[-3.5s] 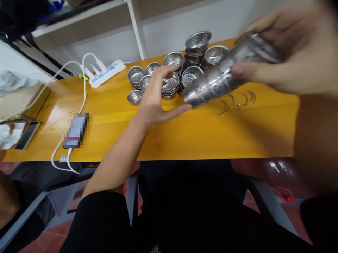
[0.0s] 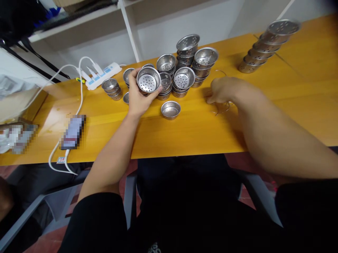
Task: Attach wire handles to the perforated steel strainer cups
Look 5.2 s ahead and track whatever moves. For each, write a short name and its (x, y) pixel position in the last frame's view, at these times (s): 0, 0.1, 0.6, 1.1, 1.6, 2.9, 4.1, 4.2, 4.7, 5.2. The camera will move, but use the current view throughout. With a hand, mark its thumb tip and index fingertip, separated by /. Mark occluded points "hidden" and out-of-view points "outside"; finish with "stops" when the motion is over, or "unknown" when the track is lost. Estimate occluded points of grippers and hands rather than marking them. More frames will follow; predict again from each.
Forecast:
perforated steel strainer cup: (148, 81) (147, 79) (148, 78) (148, 79) (147, 79) (157, 87) (158, 88) (159, 86) (161, 89) (164, 90)
curved wire handle: hidden hidden (219, 70) (223, 63) (218, 39) (166, 75) (165, 78) (169, 77) (168, 80) (168, 82)
left hand: (160, 94)/(141, 69) (158, 91)/(140, 69) (158, 91)/(142, 68) (155, 92)/(142, 68) (155, 92)/(141, 64) (161, 104)/(151, 76) (166, 108)/(157, 76) (165, 106)/(157, 77) (164, 108)/(162, 78) (166, 110)/(163, 79)

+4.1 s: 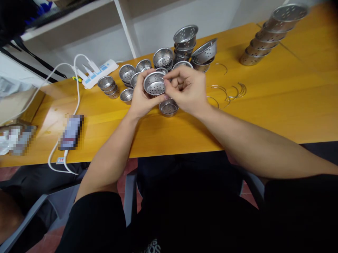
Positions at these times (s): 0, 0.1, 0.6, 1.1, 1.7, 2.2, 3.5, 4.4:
perforated steel strainer cup: (155, 84) (156, 83) (158, 85) (161, 86) (154, 85) (156, 87) (154, 84) (139, 75)
curved wire handle: (161, 73) (164, 72) (164, 76) (164, 77) (159, 84) (160, 90) (160, 87) hidden
left hand: (163, 105)/(154, 72) (162, 104)/(154, 73) (161, 105)/(158, 74) (163, 107)/(159, 75) (163, 99)/(159, 76) (164, 104)/(161, 76) (165, 97)/(156, 71) (150, 85)/(134, 59)
right hand: (156, 81)/(163, 81) (157, 78)/(166, 79) (157, 83)/(168, 84) (157, 82)/(168, 83) (156, 87)/(164, 85) (160, 98)/(165, 88) (160, 96)/(157, 81) (164, 86)/(160, 70)

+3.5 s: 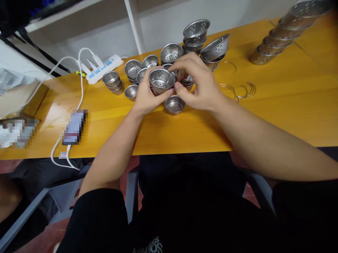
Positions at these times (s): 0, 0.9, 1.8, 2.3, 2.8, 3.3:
perforated steel strainer cup: (161, 80) (146, 70) (127, 86) stops
left hand: (171, 94)/(163, 66) (157, 81)/(141, 53) (136, 96)/(124, 74) (136, 85)/(124, 72) (177, 116)/(171, 98) (172, 111)/(172, 91)
right hand: (167, 92)/(165, 76) (173, 81)/(170, 64) (174, 73)/(175, 65) (172, 76)/(174, 73) (169, 82)/(180, 86) (171, 83)/(177, 90)

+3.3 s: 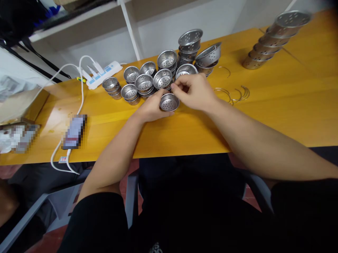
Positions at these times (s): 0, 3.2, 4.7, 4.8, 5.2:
perforated steel strainer cup: (170, 103) (163, 96) (164, 94) (165, 92) (156, 88)
left hand: (170, 115)/(169, 96) (171, 107)/(165, 90) (171, 107)/(167, 86) (170, 107)/(167, 84) (169, 98)/(157, 77)

